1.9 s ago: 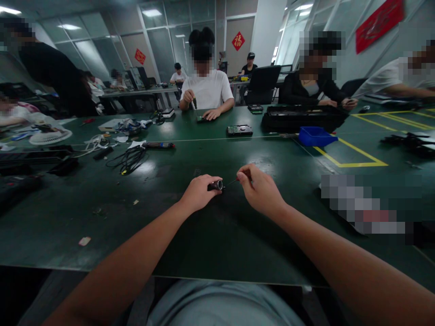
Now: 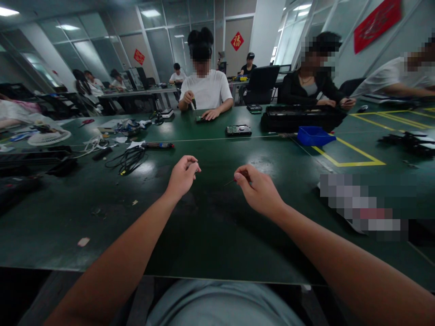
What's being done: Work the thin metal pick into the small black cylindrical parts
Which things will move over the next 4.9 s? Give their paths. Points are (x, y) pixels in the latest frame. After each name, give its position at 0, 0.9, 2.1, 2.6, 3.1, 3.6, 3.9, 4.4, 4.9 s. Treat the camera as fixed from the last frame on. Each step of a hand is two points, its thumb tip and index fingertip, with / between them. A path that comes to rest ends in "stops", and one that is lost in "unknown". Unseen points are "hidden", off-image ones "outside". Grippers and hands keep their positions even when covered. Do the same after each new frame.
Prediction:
black cylindrical part with silver rim: (191, 166) (67, 179) hidden hidden hidden hidden hidden hidden hidden
black cylindrical part with silver rim: hidden hidden hidden hidden hidden (192, 180) (214, 184) stops
left hand: (197, 164)/(197, 163) (75, 172)/(75, 171) unknown

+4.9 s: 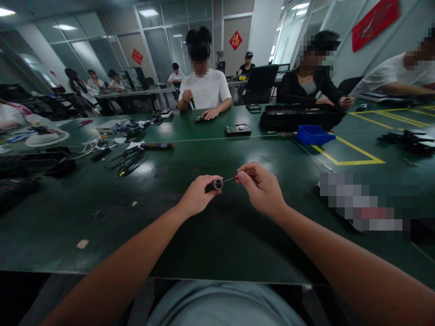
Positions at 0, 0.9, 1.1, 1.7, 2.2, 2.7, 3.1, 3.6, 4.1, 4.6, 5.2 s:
right hand: (239, 173)/(238, 175) (242, 172)/(236, 178) (242, 171)/(236, 171) (249, 161)/(244, 167) (245, 167)/(241, 168) (241, 175)/(238, 175) (239, 172)/(237, 175) (241, 170)/(239, 170) (248, 161)/(245, 168) (243, 166)/(241, 171) (239, 176)/(237, 177)

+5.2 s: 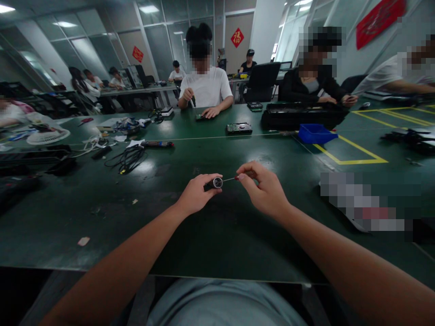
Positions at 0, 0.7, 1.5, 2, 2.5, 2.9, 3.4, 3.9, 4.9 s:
right hand: (240, 174)/(237, 175) (240, 173)/(235, 174) (240, 171)/(239, 172) (240, 172)/(236, 172) (241, 172)/(237, 172) (242, 165)/(238, 170) (249, 158)/(245, 166) (243, 166)/(239, 171) (239, 174)/(236, 175)

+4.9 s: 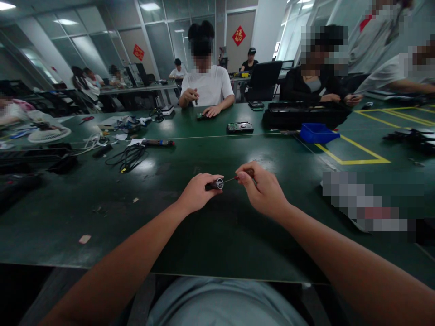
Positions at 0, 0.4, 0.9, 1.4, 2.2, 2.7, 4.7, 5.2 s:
black cylindrical part with silver rim: (216, 185) (215, 186) (215, 185) (211, 178) (216, 198) (204, 180) hidden hidden
small round metal insert: hidden (221, 186) (222, 196) (222, 196) (223, 196) (211, 178) hidden hidden
left hand: (220, 191)/(224, 178) (220, 191)/(224, 179) (219, 191)/(222, 179) (216, 184)/(218, 170) (225, 202)/(225, 193) (213, 180)/(213, 176) unknown

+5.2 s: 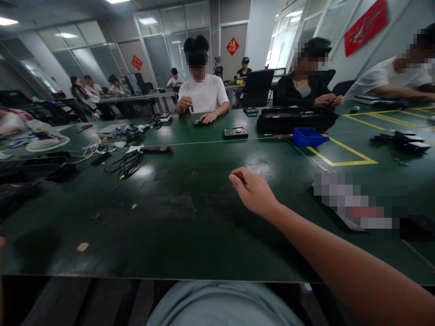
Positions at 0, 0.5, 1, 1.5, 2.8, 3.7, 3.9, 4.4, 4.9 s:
black cylindrical part with silver rim: hidden (86, 184) (189, 174) (212, 186) stops
right hand: (231, 177)/(230, 180) (231, 177)/(230, 180) (230, 178)/(230, 180) (231, 177)/(230, 179) (235, 178)/(231, 178) (233, 179)/(228, 171) (232, 179)/(228, 176) (232, 180)/(227, 178) (234, 178)/(229, 174)

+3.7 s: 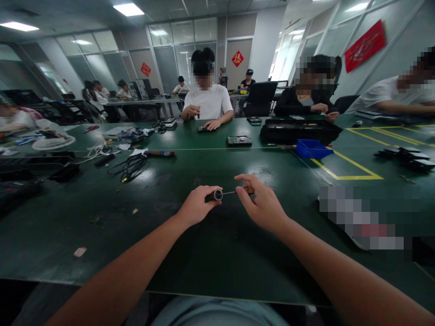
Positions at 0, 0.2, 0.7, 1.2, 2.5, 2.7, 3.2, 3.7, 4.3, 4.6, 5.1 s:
right hand: (238, 189)/(233, 180) (238, 189)/(233, 185) (238, 189)/(232, 187) (240, 188)/(234, 184) (241, 180)/(238, 184) (237, 185)/(239, 190) (236, 188)/(234, 190) (236, 188)/(233, 187) (236, 190)/(232, 182) (239, 187)/(237, 181) (247, 174)/(245, 181)

